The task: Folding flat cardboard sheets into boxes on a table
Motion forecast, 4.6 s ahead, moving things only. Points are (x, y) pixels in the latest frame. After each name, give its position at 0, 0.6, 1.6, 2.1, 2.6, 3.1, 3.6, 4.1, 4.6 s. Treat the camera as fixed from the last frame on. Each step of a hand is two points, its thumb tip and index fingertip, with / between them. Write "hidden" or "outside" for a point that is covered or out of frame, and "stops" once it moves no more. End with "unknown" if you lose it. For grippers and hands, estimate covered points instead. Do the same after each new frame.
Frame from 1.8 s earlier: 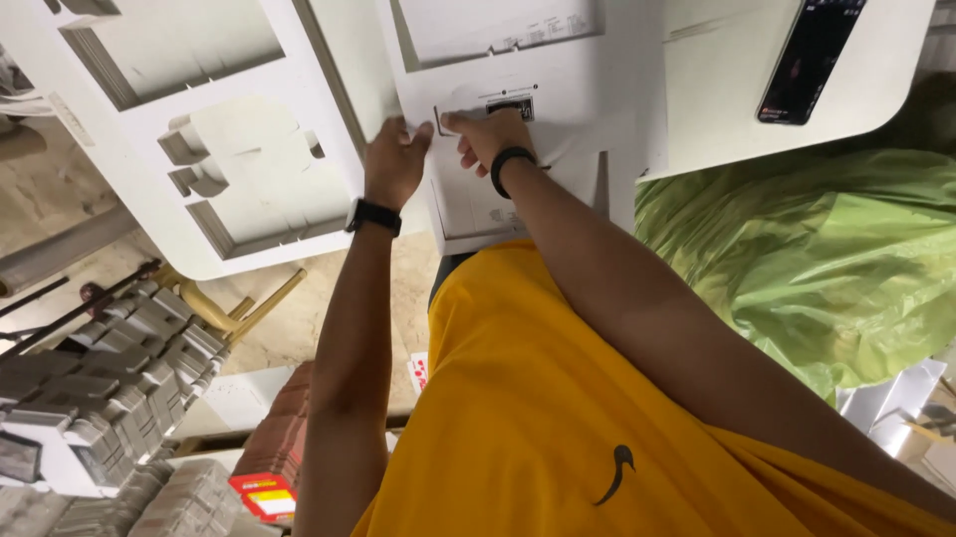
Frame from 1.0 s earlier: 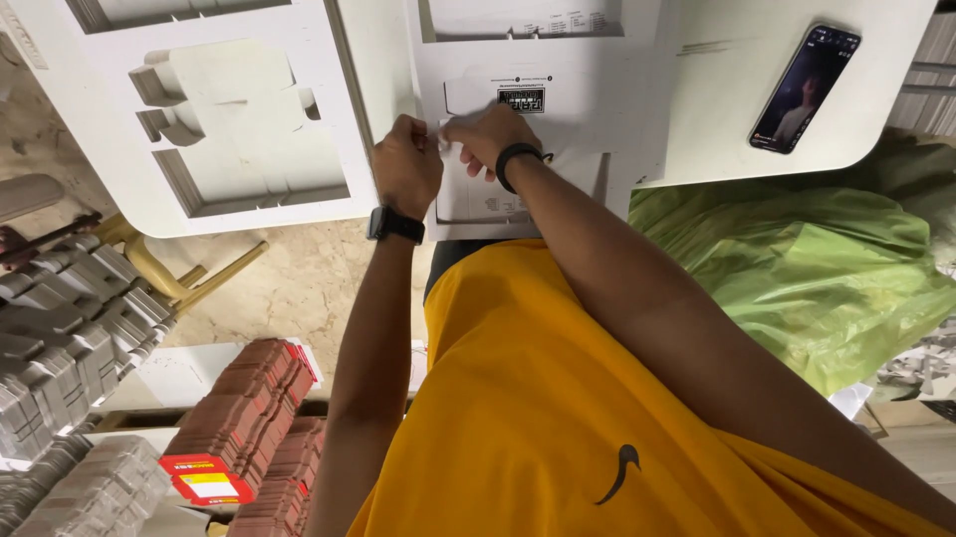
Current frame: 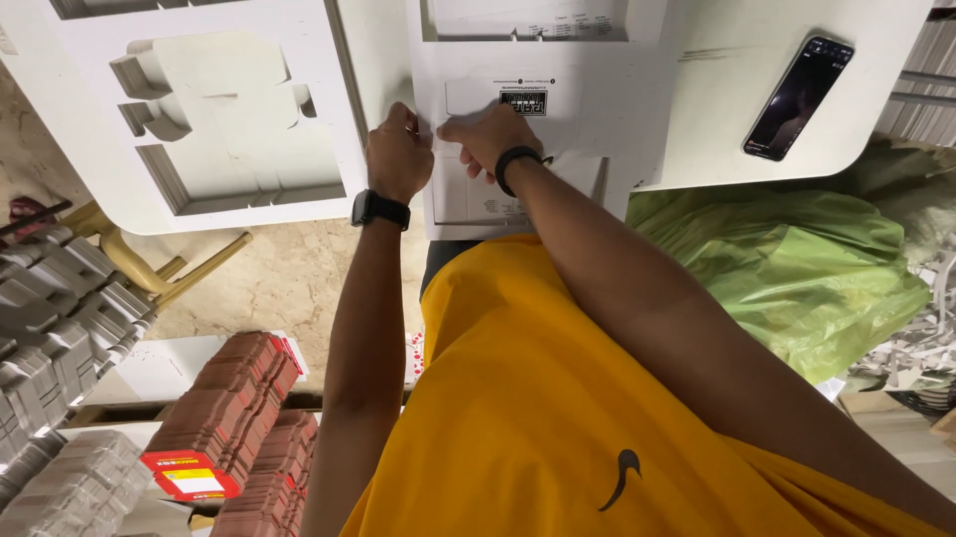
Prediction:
left hand: (425, 136)/(418, 129) (421, 137)/(412, 126) (423, 132)/(410, 125) (426, 132)/(415, 118) (438, 129)/(423, 105) (436, 129)/(417, 115) (440, 138)/(421, 120) (444, 164)/(416, 126) (444, 170)/(414, 148)
right hand: (442, 137)/(460, 161) (439, 132)/(458, 157) (448, 121)/(466, 149) (453, 128)/(471, 154) (448, 129)/(472, 159) (444, 126)/(465, 154) (456, 126)/(466, 151) (466, 134)/(471, 156) (475, 175)/(488, 186)

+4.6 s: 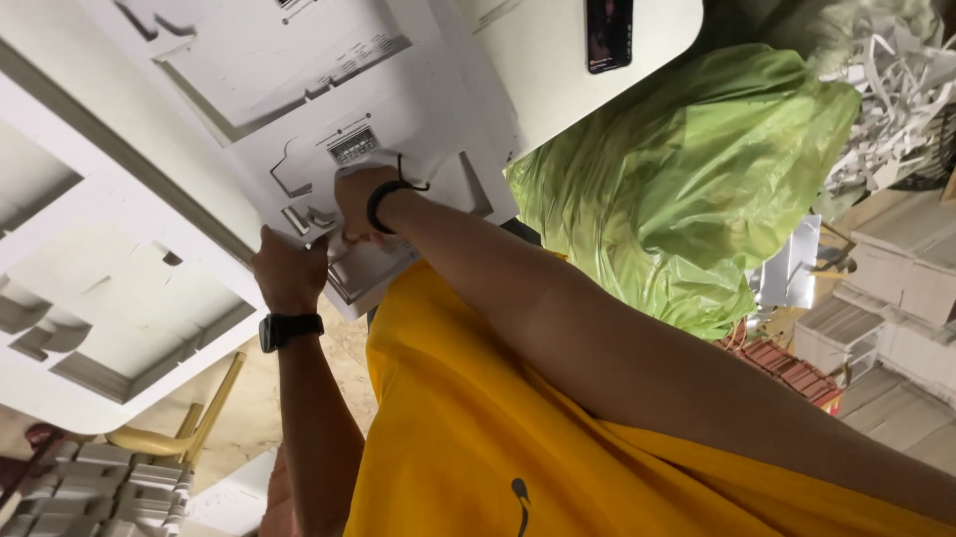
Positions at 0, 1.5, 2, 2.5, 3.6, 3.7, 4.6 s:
stack of white die-cut cardboard frames: (329, 107) (326, 96) (335, 104) (337, 118) (344, 121) (341, 125) (349, 117)
bundle of white printed box blanks: (379, 188) (369, 181) (387, 194) stops
left hand: (326, 242)/(288, 238) (320, 260)/(291, 245) (336, 267)/(307, 251) (339, 261)/(319, 258) (328, 185)/(293, 200) (324, 185)/(275, 204) (426, 112)/(290, 122)
right hand: (352, 234)/(367, 238) (338, 231)/(345, 216) (369, 237)/(388, 229) (573, 225)/(587, 217) (448, 92)/(473, 80) (441, 96)/(462, 65) (439, 98)/(458, 77)

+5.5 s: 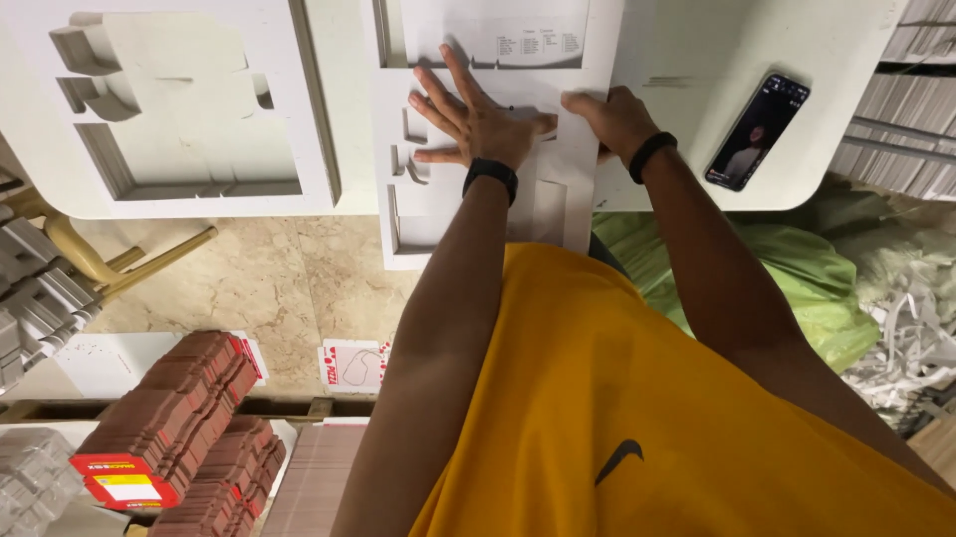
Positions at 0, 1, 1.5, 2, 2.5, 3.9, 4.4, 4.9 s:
stack of white die-cut cardboard frames: (490, 82) (489, 79) (494, 81) (493, 82) (490, 71) (488, 75) (473, 75) (508, 48)
left hand: (554, 128)/(438, 49) (541, 129)/(455, 48) (565, 162)/(488, 74) (566, 163)/(482, 73) (550, 163)/(475, 74) (544, 151)/(474, 70) (555, 145)/(472, 63) (569, 125)/(496, 58)
right hand: (563, 97)/(571, 120) (582, 155)/(589, 152) (582, 153)/(591, 150) (582, 158)/(594, 158) (559, 169)/(580, 164) (556, 153)/(556, 192) (585, 136)/(557, 152) (584, 115)/(615, 135)

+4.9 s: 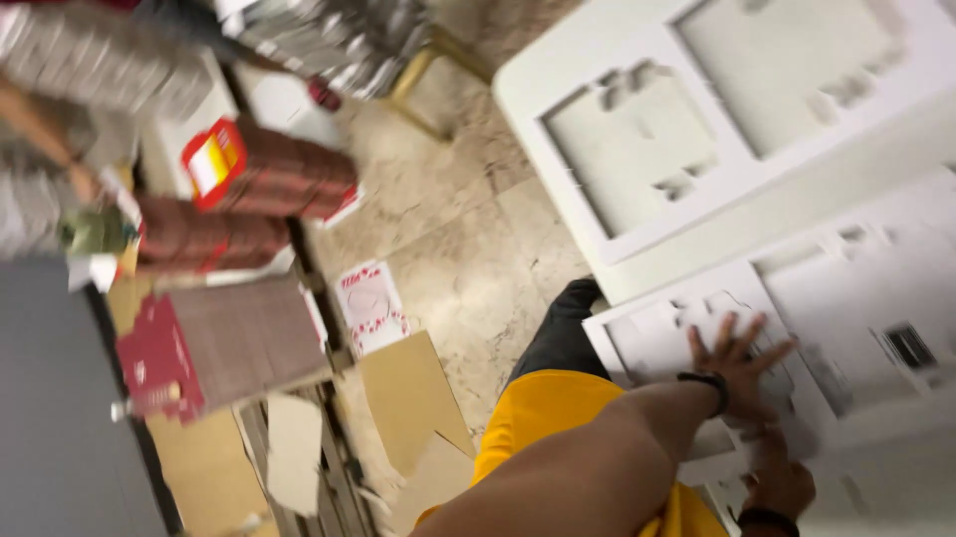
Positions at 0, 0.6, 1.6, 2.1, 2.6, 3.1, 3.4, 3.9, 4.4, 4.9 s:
stack of white die-cut cardboard frames: (784, 340) (799, 343) (785, 348) (791, 349) (792, 338) (795, 341) (807, 341) (927, 386) outside (559, 368)
bundle of white printed box blanks: (705, 365) (709, 361) (691, 352) (692, 354) (703, 358) stops
left hand: (781, 426)/(791, 342) (789, 396)/(786, 327) (748, 398)/(771, 313) (748, 397)/(769, 314) (720, 288)/(756, 241) (722, 294)/(753, 262) (728, 276)/(770, 254) (822, 297)/(891, 274) outside (460, 421)/(531, 422)
right hand: (775, 426)/(769, 458) (799, 414)/(764, 376) (819, 429)/(782, 414) (819, 429)/(787, 419) (824, 427)/(807, 435) (813, 426)/(801, 426) (823, 440)/(817, 437) (918, 532)/(915, 507) outside (607, 338)/(708, 326)

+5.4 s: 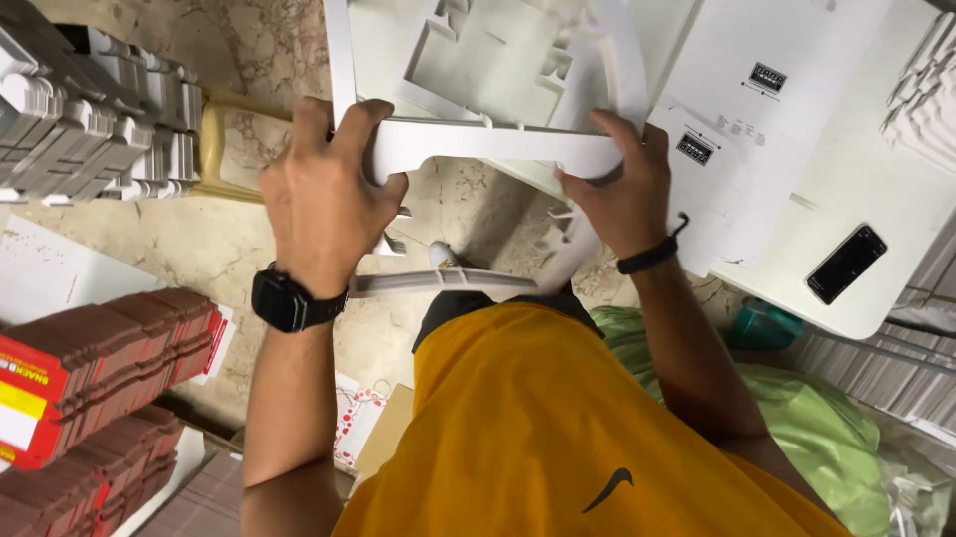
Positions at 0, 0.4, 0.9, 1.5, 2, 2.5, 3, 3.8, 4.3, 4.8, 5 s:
stack of white die-cut cardboard frames: (493, 145) (504, 49) outside outside outside (525, 1) outside stops
bundle of white printed box blanks: (681, 185) (681, 185) (681, 185) (681, 185) (681, 185) (681, 185) (681, 185) (681, 185) (714, 197) (785, 169) (781, 164)
left hand: (390, 176)/(376, 113) (380, 72)/outside outside outside outside outside outside (410, 101)/(387, 31) (428, 243)/(403, 209) (489, 244)/(476, 207) (590, 224)/(584, 176)
right hand: (561, 177)/(590, 111) (594, 116)/(662, 43) (588, 23)/outside (572, 2)/outside (566, 11)/outside (562, 38)/(591, 21) (564, 45)/(590, 17) (656, 244)/(676, 276) (722, 215)/(727, 228) (834, 194)/(809, 186) (795, 165)/(819, 157)

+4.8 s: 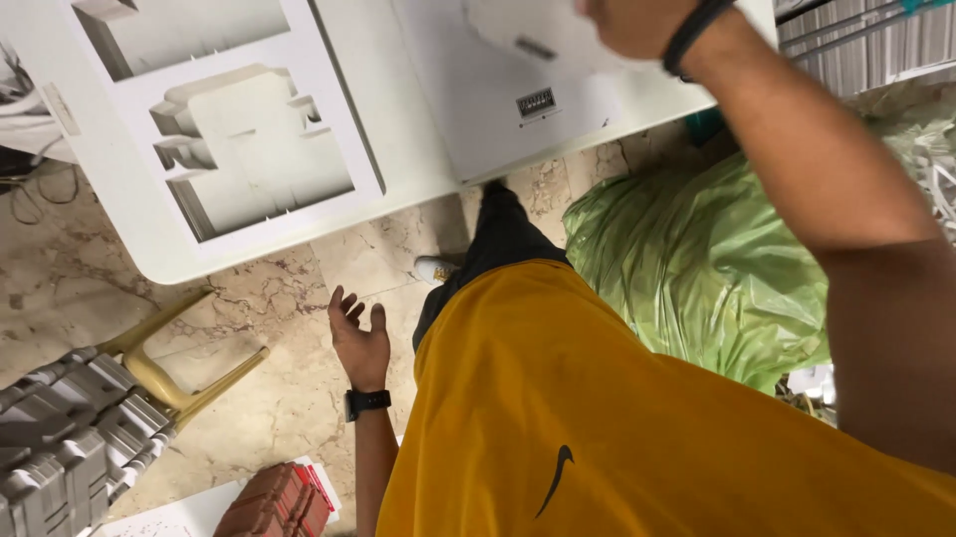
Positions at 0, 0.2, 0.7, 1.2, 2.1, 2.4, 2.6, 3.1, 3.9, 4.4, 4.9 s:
bundle of white printed box blanks: (541, 33) (529, 37) outside (568, 24) (567, 15) (569, 6) outside outside outside hidden hidden
left hand: (377, 307)/(340, 288) (426, 231)/(383, 201) (523, 46)/outside (524, 61)/(484, 54) (517, 56)/(487, 9) (542, 43)/outside (587, 30)/outside outside (474, 147)/(429, 146) (517, 115)/(487, 124) (450, 121)/(427, 150)
right hand: (601, 17)/(580, 22) (544, 25)/outside (665, 9)/outside outside outside outside outside outside outside outside unknown

